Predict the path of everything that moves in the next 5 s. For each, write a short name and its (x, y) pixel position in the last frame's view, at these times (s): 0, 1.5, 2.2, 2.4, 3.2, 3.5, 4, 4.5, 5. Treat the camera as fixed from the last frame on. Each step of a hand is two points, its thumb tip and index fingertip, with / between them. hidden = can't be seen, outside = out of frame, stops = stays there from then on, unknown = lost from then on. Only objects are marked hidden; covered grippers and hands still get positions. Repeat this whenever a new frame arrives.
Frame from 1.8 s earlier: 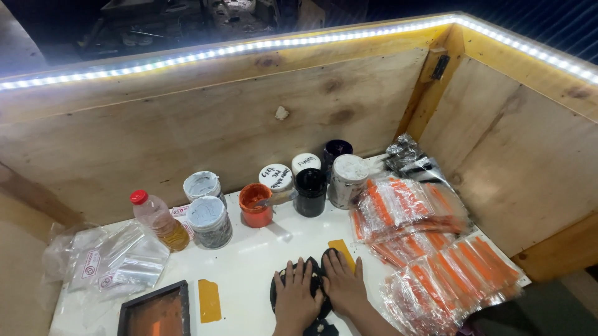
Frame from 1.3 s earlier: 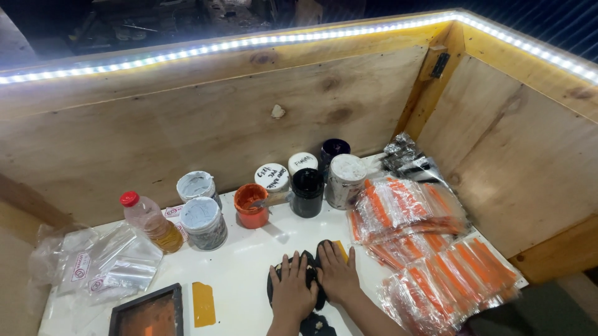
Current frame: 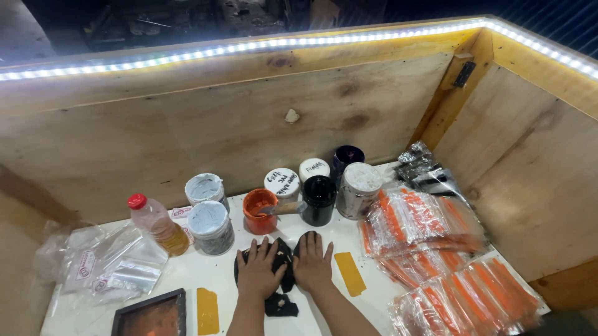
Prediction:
black patterned cloth: (278, 271) (263, 335) outside outside outside outside outside outside outside
left hand: (285, 265)/(276, 241) outside/(257, 315) outside/(320, 320) outside/(331, 333) outside outside outside outside outside
right hand: (295, 255)/(304, 235) outside/(287, 305) (340, 334)/(352, 303) outside/(352, 315) outside/(259, 321) outside/(242, 321) outside (160, 296)/(158, 282) (141, 272)/(159, 252)

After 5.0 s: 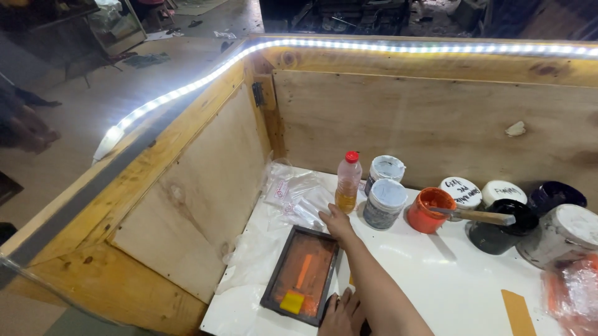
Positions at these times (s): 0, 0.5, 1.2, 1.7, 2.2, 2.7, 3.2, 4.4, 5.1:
black patterned cloth: (360, 322) (370, 311) (359, 298) (359, 298) (359, 298) (359, 298) (348, 328) (332, 328) (325, 330)
clear plastic sheet: hidden hidden hidden hidden (321, 208) (381, 246) (419, 288) (434, 292) (434, 292)
left hand: (372, 329)/(369, 296) (370, 316)/(362, 290) (325, 224)/(325, 211) (326, 217)/(318, 197) (319, 209)/(317, 214) (374, 258)/(380, 247) (401, 316)/(395, 292) (411, 330)/(390, 298) (381, 310)/(374, 324)
right hand: (320, 211)/(329, 204) (347, 239)/(349, 228) (336, 232)/(337, 216) (338, 237)/(341, 221) (340, 238)/(342, 222) (394, 238)/(375, 237) (458, 289)/(451, 289) outside/(485, 335) (488, 332)/(497, 323)

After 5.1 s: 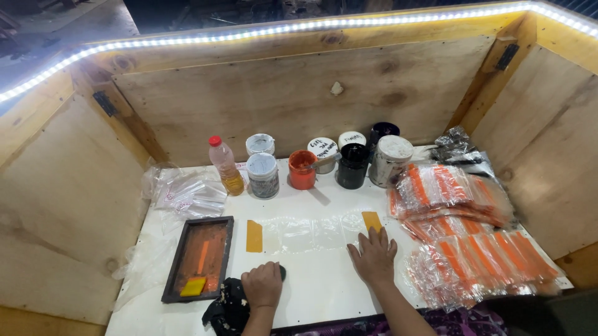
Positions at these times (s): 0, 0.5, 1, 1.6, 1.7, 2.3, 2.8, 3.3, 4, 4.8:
clear plastic sheet: (313, 233) (313, 233) (313, 233) (313, 233) (313, 233) (313, 233) (313, 233) (313, 233) (314, 238) (312, 253)
left hand: (276, 263)/(273, 276) (300, 269)/(285, 249) (288, 264)/(272, 249) (287, 265)/(271, 248) (288, 265)/(272, 250) (287, 264)/(272, 251) (286, 264)/(270, 250) (284, 265)/(272, 251) (280, 266)/(282, 255) (259, 237)/(253, 230)
right hand: (351, 245)/(359, 237) (351, 248)/(357, 246) (352, 247)/(361, 243) (354, 246)/(363, 237) (354, 247)/(362, 244) (354, 246)/(362, 240) (354, 245)/(364, 240) (355, 247)/(364, 240) (357, 250)/(358, 246) (356, 229)/(357, 233)

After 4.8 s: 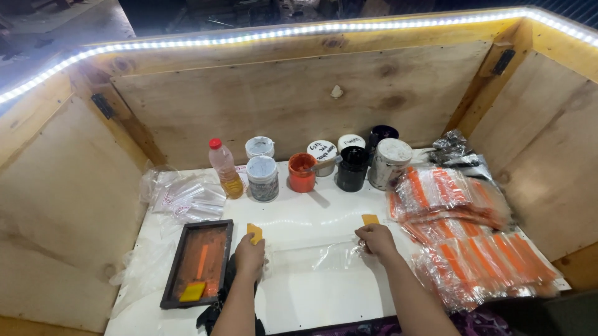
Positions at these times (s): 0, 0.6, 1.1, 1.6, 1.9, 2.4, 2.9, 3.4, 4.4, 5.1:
black patterned cloth: (220, 303) (220, 303) (220, 303) (220, 303) (220, 303) (220, 303) (220, 303) (220, 303) (220, 303) (237, 310)
clear plastic sheet: (313, 256) (314, 252) (314, 236) stops
left hand: (260, 240)/(253, 233) (310, 282)/(291, 264) (298, 264)/(288, 255) (299, 262)/(285, 251) (299, 261)/(285, 250) (298, 260)/(283, 248) (296, 261)/(282, 249) (296, 260)/(280, 248) (265, 264)/(257, 257) (174, 295)/(167, 295)
right hand: (357, 231)/(358, 236) (346, 262)/(352, 250) (348, 254)/(355, 253) (344, 251)/(356, 238) (346, 252)/(357, 238) (349, 249)/(359, 243) (350, 248)/(362, 244) (351, 248)/(362, 242) (349, 250)/(361, 236) (238, 277)/(237, 269)

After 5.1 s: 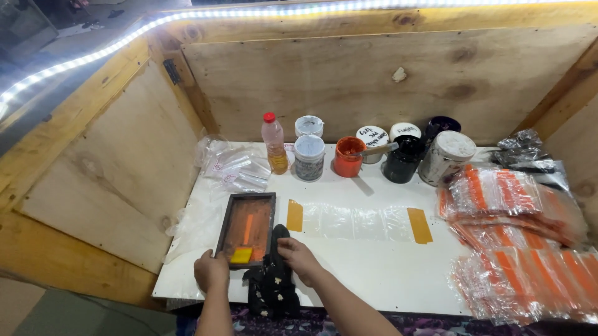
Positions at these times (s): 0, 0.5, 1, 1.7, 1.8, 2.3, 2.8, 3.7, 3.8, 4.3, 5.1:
black patterned cloth: (273, 278) (273, 264) stops
black screen-printing frame with orange mesh: (247, 230) (252, 213) (357, 216) (403, 220) (402, 220) (402, 225) stops
yellow squeegee: (241, 255) (244, 241) (355, 241) (408, 242) (407, 243) (407, 252) (407, 252) (407, 252) (407, 252) (407, 252) (404, 245)
left hand: (218, 253)/(211, 252) (218, 237)/(216, 235) (329, 237)/(327, 235) (385, 254)/(378, 236) (384, 254)/(376, 237) (385, 263)/(391, 244) (385, 263)/(394, 246) (386, 265)/(387, 248) (389, 266)/(385, 246) (392, 263)/(393, 250) (392, 261)/(387, 249)
right hand: (277, 248)/(277, 240) (290, 236)/(284, 230) (386, 240)/(391, 225) (434, 242)/(436, 236) (432, 244)/(433, 238) (424, 250)/(424, 247) (427, 251)/(427, 250) (425, 250)/(425, 248) (426, 250)/(427, 248) (403, 258)/(405, 255) (414, 246)/(411, 248)

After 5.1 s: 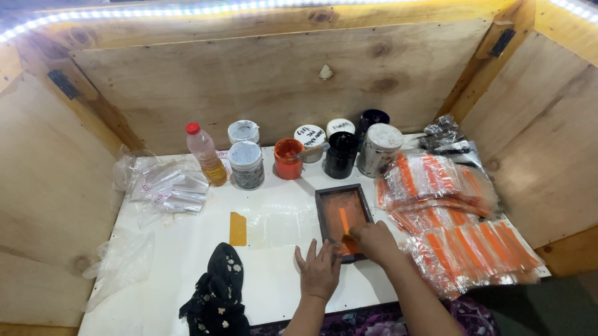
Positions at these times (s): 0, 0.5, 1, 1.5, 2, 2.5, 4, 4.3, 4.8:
yellow squeegee: (349, 239) (359, 233) (357, 243) (348, 212) (339, 209) (342, 228) (347, 235) (350, 243) (340, 204)
right hand: (359, 239)/(357, 241) (360, 235)/(366, 235) (370, 248)/(363, 252) (356, 211)/(352, 204) (347, 223)/(343, 212) (355, 234)/(349, 237) (363, 240)/(354, 242) (364, 246)/(358, 249) (352, 233)/(343, 212)

